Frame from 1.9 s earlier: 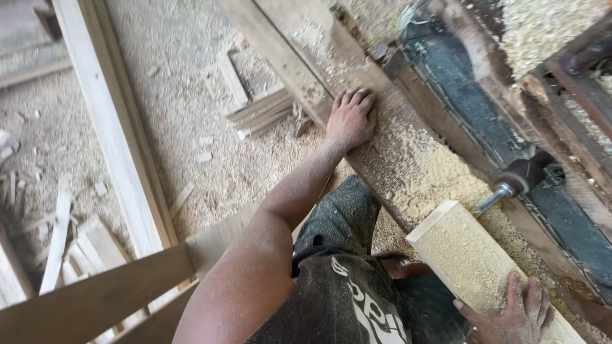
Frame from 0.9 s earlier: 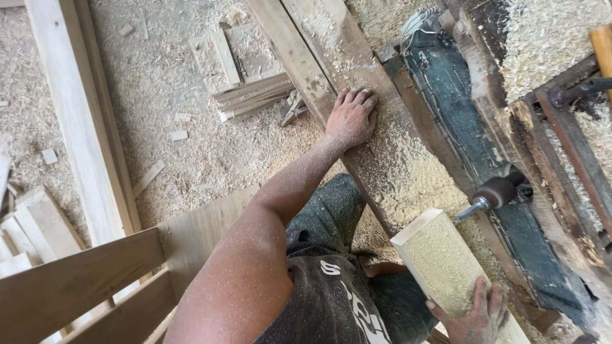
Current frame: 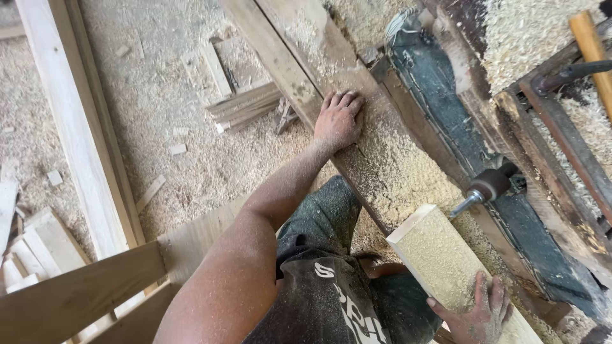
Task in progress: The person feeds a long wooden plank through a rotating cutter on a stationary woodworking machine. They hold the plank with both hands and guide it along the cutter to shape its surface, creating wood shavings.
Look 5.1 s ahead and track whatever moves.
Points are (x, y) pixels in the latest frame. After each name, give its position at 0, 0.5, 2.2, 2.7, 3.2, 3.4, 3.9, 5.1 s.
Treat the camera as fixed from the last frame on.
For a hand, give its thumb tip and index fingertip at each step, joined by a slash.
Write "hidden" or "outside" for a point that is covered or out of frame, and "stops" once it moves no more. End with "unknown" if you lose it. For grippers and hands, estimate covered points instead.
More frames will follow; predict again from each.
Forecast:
long pale wooden plank: (459, 277) (468, 287) (492, 301) (502, 312) (494, 314) (501, 317) stops
left hand: (365, 108)/(365, 91) (367, 108)/(369, 90) outside (329, 37)/(321, 13) (324, 36)/(317, 17) (322, 35)/(313, 17) (312, 32)/(292, 14) (313, 33)/(294, 16)

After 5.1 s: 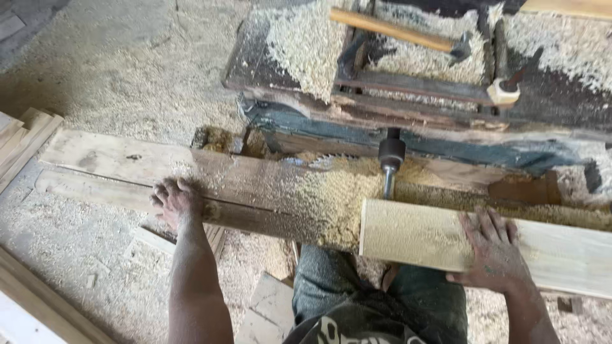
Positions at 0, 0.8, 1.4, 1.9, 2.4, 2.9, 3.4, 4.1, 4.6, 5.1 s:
long pale wooden plank: (488, 245) (484, 245) (421, 233) (422, 232) (477, 244) (471, 245) (437, 232) (489, 243) (505, 246) (459, 233)
right hand: (449, 281)/(465, 215) (450, 280)/(464, 208) (455, 263)/(475, 203) (451, 258)/(469, 193) (449, 275)/(466, 205) (449, 276)/(468, 210) (446, 262)/(465, 199) (445, 274)/(462, 206) (437, 281)/(459, 209) (447, 256)/(461, 202)

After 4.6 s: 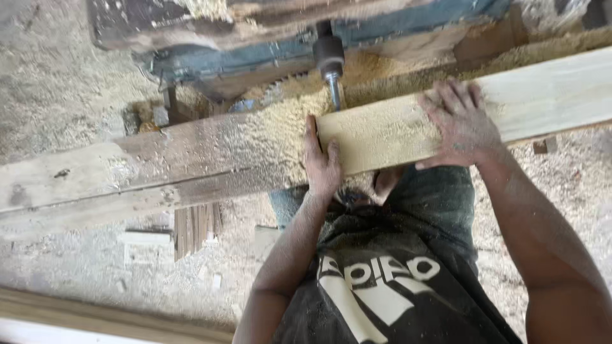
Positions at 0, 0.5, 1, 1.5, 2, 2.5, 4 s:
long pale wooden plank: (464, 117) (425, 109) (420, 111) (425, 108) (452, 98) (458, 134) (448, 119)
left hand: (333, 139)/(307, 115) (328, 126)/(306, 108) (312, 132)/(308, 111) (330, 128)/(312, 113) (325, 115)/(304, 97) (332, 161)/(311, 141) (328, 135)/(303, 117)
right hand: (413, 172)/(417, 90) (421, 142)/(420, 79) (423, 147)/(424, 82) (407, 151)/(410, 81) (400, 149)/(404, 72) (410, 188)/(407, 117) (401, 169)/(394, 96)

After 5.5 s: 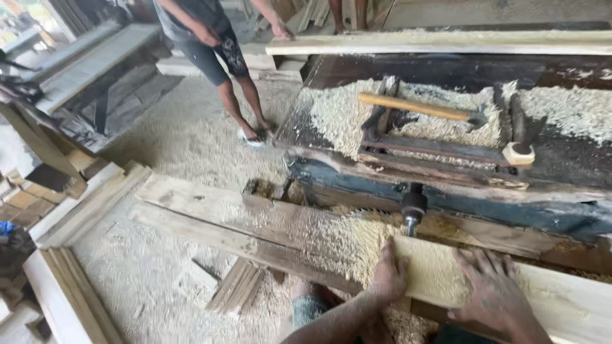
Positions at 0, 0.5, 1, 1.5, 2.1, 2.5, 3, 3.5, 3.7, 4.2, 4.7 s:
long pale wooden plank: (502, 291) (530, 294) (510, 306) outside (473, 306) (507, 279) (473, 307) (460, 302) (487, 313) (485, 323) (478, 318)
left hand: (409, 254)/(388, 230) (409, 253)/(391, 229) (397, 287)/(385, 257) outside/(372, 316) (400, 287)/(389, 264) (414, 238)/(400, 211) (402, 282)/(395, 260) (407, 277)/(397, 255) (399, 279)/(391, 258) (393, 292)/(385, 270) (384, 289)/(379, 269)
right hand: (451, 319)/(458, 249) (452, 315)/(472, 241) outside/(483, 277) outside outside/(491, 304) (465, 313)/(482, 241) (465, 313)/(489, 257) outside/(482, 293) outside/(482, 297) outside/(480, 311) outside/(471, 315)

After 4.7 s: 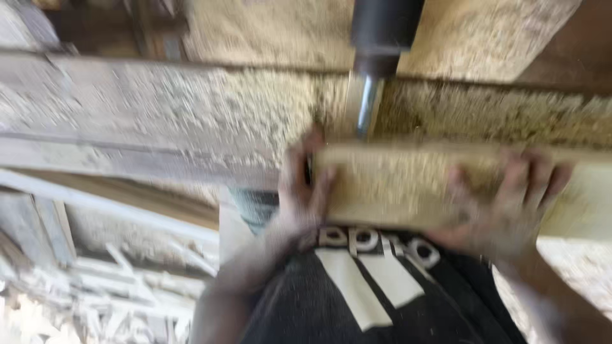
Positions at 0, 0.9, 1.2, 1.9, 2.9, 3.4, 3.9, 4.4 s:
long pale wooden plank: (464, 191) (454, 197) (455, 156) (458, 213) (436, 192) (425, 189) (419, 224) (468, 199)
left hand: (331, 167)/(319, 137) (327, 161)/(319, 135) (323, 131)/(313, 109) (312, 170)/(301, 146) (293, 153)/(286, 137) (277, 157)/(271, 146) (274, 190)/(269, 190) (267, 101)/(276, 93)
right hand: (419, 236)/(453, 164) (419, 250)/(450, 177) (433, 209)/(469, 139) (430, 225)/(452, 185) (403, 238)/(434, 169) (392, 255)/(420, 186) (366, 269)/(389, 205) (358, 210)/(379, 134)

